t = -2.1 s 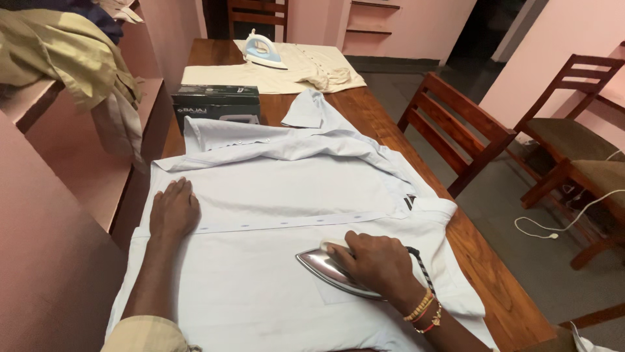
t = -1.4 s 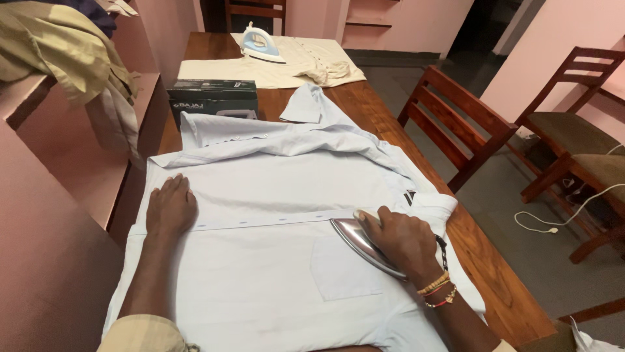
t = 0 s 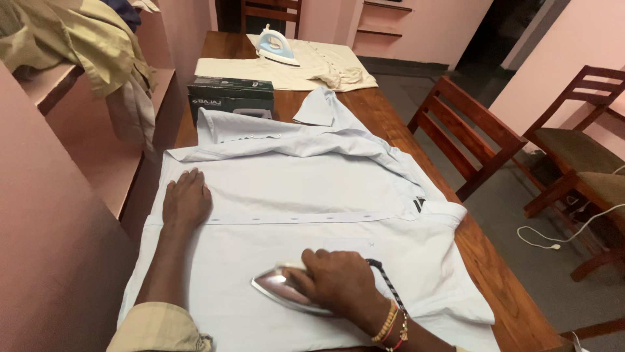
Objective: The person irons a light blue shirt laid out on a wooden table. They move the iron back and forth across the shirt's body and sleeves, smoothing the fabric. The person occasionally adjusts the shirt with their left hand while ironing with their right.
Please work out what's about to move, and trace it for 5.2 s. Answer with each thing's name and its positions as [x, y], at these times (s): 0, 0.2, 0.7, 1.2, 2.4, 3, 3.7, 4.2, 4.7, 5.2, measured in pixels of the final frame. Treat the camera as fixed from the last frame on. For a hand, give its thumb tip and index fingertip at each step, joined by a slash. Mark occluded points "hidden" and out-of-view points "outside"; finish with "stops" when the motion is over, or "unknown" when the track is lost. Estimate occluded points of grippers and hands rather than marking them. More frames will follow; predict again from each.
chrome and white iron: [298, 290] [303, 287] [322, 268] [339, 255] [260, 322] [265, 290] [273, 249] [276, 240] [270, 260] [269, 321]
right hand: [287, 274]/[315, 273] [293, 268]/[321, 268] [309, 244]/[339, 253] [327, 229]/[352, 238] [246, 312]/[274, 298] [252, 274]/[284, 273] [256, 226]/[288, 235] [259, 215]/[288, 225] [260, 243]/[287, 243] [259, 317]/[289, 302]

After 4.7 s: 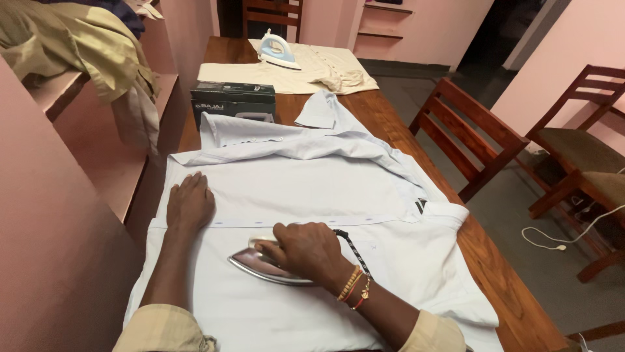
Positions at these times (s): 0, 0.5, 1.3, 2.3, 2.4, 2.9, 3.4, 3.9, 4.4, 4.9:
chrome and white iron: [271, 264] [270, 325] [292, 267] [380, 241] [389, 239] [407, 222] [405, 206] [405, 198] [345, 264] [357, 256]
right hand: [261, 247]/[288, 247] [260, 321]/[290, 305] [277, 247]/[304, 250] [368, 211]/[390, 223] [379, 210]/[401, 220] [400, 192]/[419, 209] [397, 178]/[417, 190] [397, 171]/[417, 182] [336, 249]/[359, 243] [347, 233]/[368, 240]

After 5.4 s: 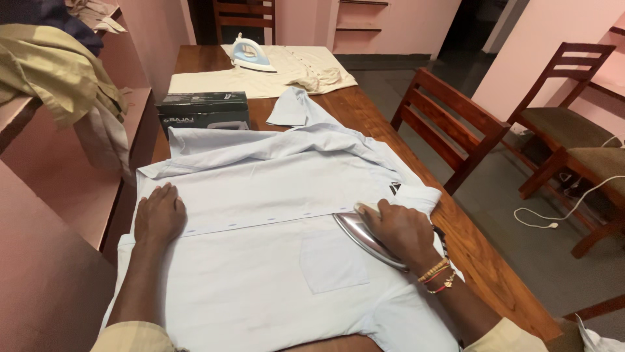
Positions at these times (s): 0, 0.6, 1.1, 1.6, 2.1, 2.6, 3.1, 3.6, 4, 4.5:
chrome and white iron: [373, 238] [386, 237] [355, 261] [352, 272] [393, 244] [376, 274] [322, 319] [357, 277] [393, 247] [403, 219]
right hand: [363, 211]/[386, 219] [375, 208]/[400, 220] [345, 240]/[372, 246] [343, 248]/[367, 256] [384, 215]/[406, 226] [372, 256]/[390, 264] [314, 305]/[342, 302] [350, 251]/[371, 261] [383, 216]/[405, 231] [397, 193]/[418, 200]

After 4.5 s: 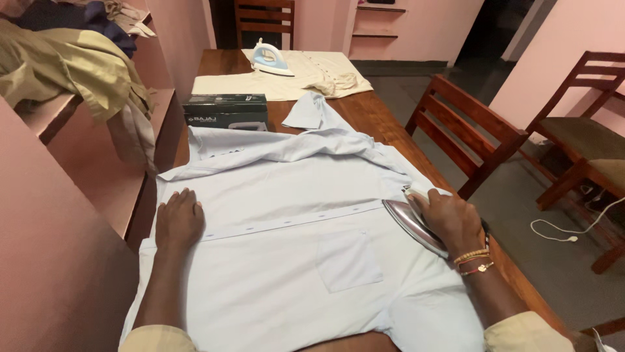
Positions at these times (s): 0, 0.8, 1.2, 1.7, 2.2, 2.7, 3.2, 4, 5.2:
chrome and white iron: [418, 224] [342, 322] [229, 299] [212, 296] [223, 304] [231, 293] [243, 278] [264, 255] [313, 212]
right hand: [413, 198]/[434, 205] [344, 278]/[350, 293] [234, 255]/[222, 270] [208, 251]/[203, 256] [217, 267]/[212, 249] [229, 266]/[218, 246] [240, 248]/[234, 228] [271, 223]/[258, 211] [316, 183]/[313, 168]

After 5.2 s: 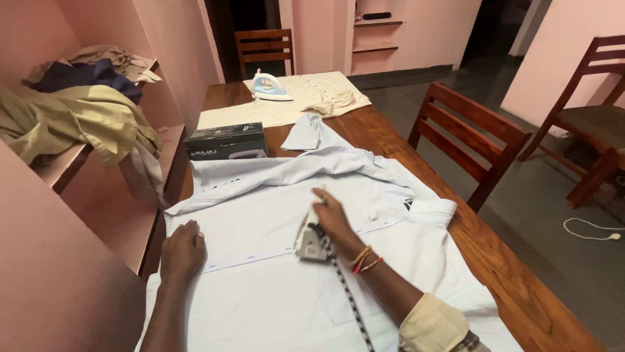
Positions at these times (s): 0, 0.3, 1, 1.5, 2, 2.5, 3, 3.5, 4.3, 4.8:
chrome and white iron: [313, 235] [270, 265] [320, 216] [304, 231] [259, 269] [319, 216] [305, 227] [267, 259] [291, 241] [334, 210]
left hand: [200, 235]/[193, 222] [199, 235]/[194, 222] [202, 233]/[197, 223] [227, 233]/[223, 220] stops
right hand: [314, 206]/[310, 191] [265, 254]/[259, 223] [318, 199]/[325, 181] [300, 214]/[301, 191] [256, 258]/[250, 230] [319, 200]/[319, 183] [306, 211]/[303, 190] [263, 246]/[256, 215] [287, 221]/[284, 199] [332, 192]/[336, 177]

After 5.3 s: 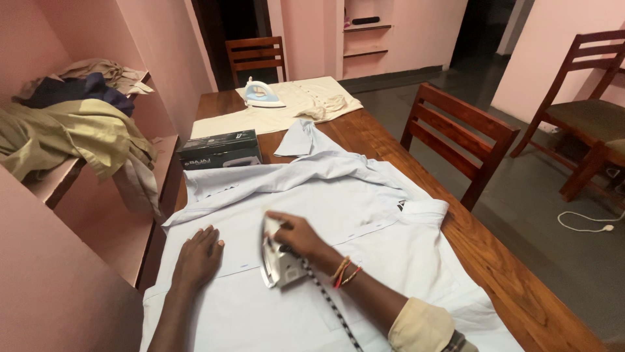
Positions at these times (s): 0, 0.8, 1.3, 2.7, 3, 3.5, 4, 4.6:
chrome and white iron: [279, 254] [315, 222] [324, 218] [329, 217] [349, 209] [326, 220] [262, 291] [296, 240]
right hand: [277, 237]/[269, 215] [311, 204]/[309, 187] [320, 200]/[317, 183] [328, 201]/[320, 184] [350, 190]/[345, 174] [326, 206]/[314, 189] [266, 274]/[240, 255] [295, 223]/[285, 205]

